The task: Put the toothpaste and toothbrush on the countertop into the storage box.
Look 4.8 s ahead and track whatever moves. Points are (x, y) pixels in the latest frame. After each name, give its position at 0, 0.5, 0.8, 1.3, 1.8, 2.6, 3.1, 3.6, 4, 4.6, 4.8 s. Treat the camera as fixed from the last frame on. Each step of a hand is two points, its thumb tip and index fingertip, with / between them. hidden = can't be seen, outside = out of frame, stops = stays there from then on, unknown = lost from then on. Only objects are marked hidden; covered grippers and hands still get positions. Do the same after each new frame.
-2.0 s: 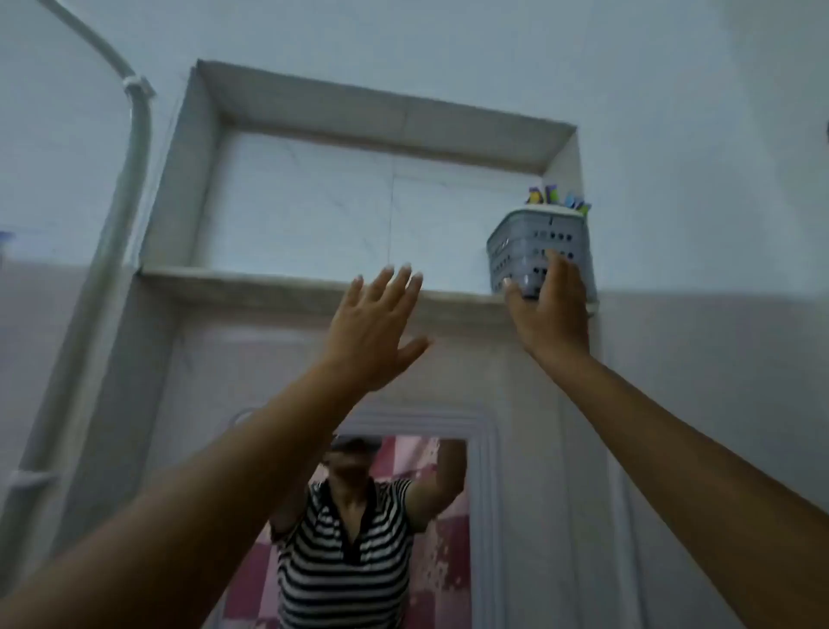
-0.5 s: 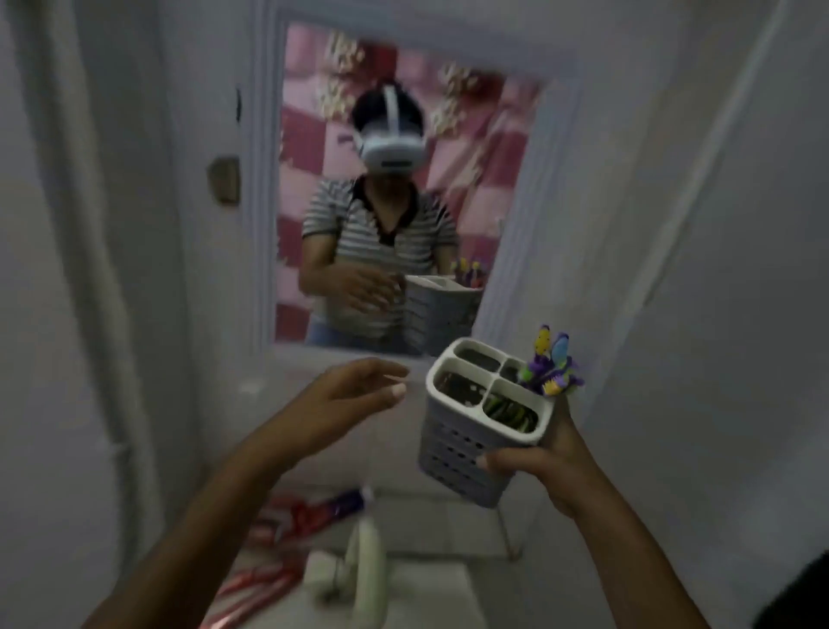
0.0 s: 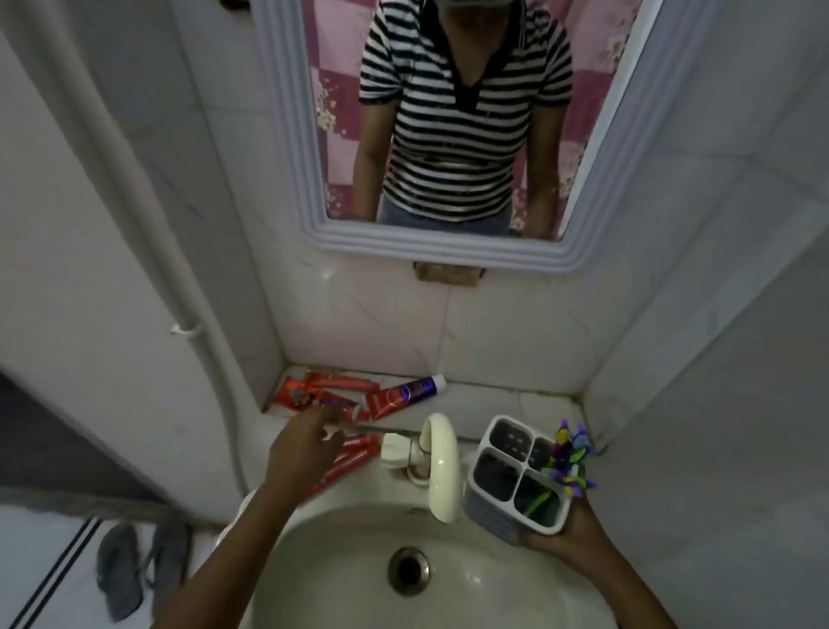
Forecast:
gray perforated storage box with toothbrushes: (544, 416) (514, 473) (509, 473) stops
wide red toothpaste tube with red cap: (315, 399) (360, 392) (424, 332) (482, 379) (527, 417) (527, 416) (552, 418) hidden hidden hidden (524, 413)
red and blue Colgate tube with white cap: (402, 396) (402, 396) (402, 396) (402, 396) (402, 396) (425, 355) (500, 401) (499, 435) (499, 438) (506, 438) (491, 435)
left hand: (341, 438)/(349, 420) (332, 422)/(344, 401) (374, 377)/(378, 340) (499, 408)/(502, 405) (509, 417)/(504, 393) (421, 373)/(422, 341) (481, 392)/(515, 375) (492, 420)/(531, 407) (483, 421)/(513, 421) (502, 416)/(555, 403) (487, 405)/(514, 381)

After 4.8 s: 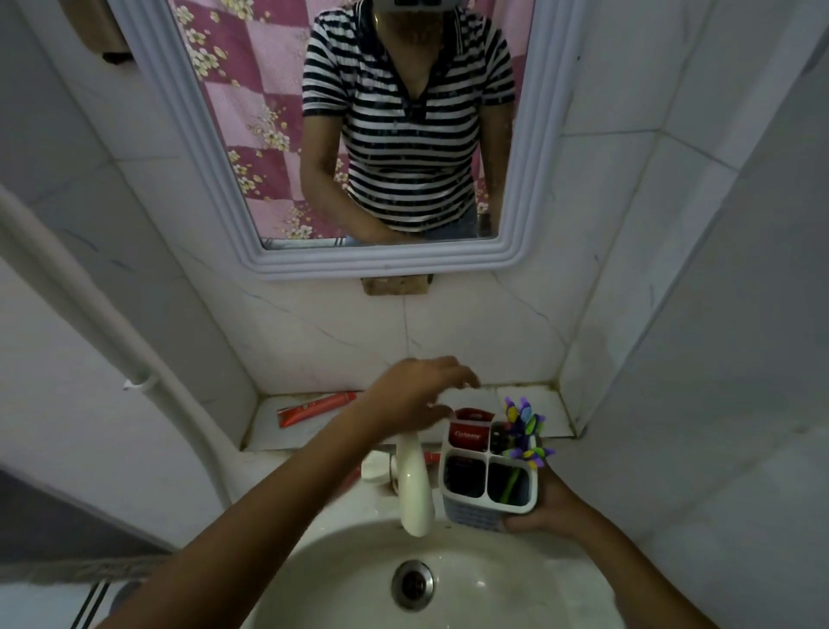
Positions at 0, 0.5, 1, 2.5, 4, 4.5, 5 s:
slim red toothpaste tube: hidden (329, 468) (359, 373) (459, 470) stops
slim red toothpaste tube: (347, 481) (347, 481) (347, 481) (331, 389) (466, 481) (467, 478) (467, 485)
slim red toothpaste tube: (429, 459) (429, 459) (429, 459) (429, 459) (394, 457) (400, 386) (458, 461)
left hand: (453, 409)/(476, 381) (325, 469)/(319, 463) (362, 385)/(358, 359) (342, 395)/(334, 379) (360, 458)/(358, 458) (375, 358)/(381, 356) (462, 439)/(469, 434)
right hand: (497, 520)/(502, 465) (494, 536)/(498, 475) (500, 526)/(504, 467) stops

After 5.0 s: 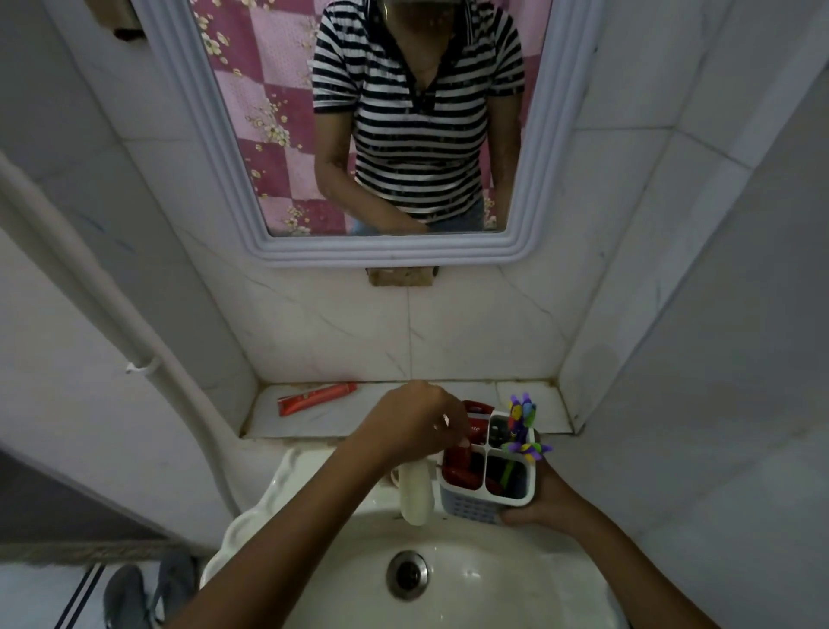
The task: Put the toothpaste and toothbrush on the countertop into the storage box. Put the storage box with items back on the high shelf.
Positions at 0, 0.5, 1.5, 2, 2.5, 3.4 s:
gray perforated storage box with toothbrushes: (487, 467) (490, 465) (484, 475) (508, 397) hidden hidden
wide red toothpaste tube with red cap: (478, 409) (476, 410) (495, 346) (512, 292) hidden hidden
red and blue Colgate tube with white cap: (477, 429) (470, 430) (487, 368) (501, 318) hidden hidden
slim red toothpaste tube: (455, 467) (457, 467) (460, 473) (473, 351) hidden hidden
slim red toothpaste tube: (465, 477) (467, 479) (468, 479) (483, 362) hidden hidden
slim red toothpaste tube: (459, 453) (463, 459) (474, 393) (483, 342) hidden hidden
slim orange-red toothpaste tube: (316, 397) (319, 391) (526, 482) (596, 450) hidden hidden
left hand: (463, 431)/(470, 426) (298, 425)/(299, 390) (509, 443)/(508, 427) (463, 378)/(481, 366) unknown
right hand: (495, 517)/(499, 458) (498, 524)/(504, 465) (489, 518)/(492, 452) (503, 437)/(543, 356) unknown

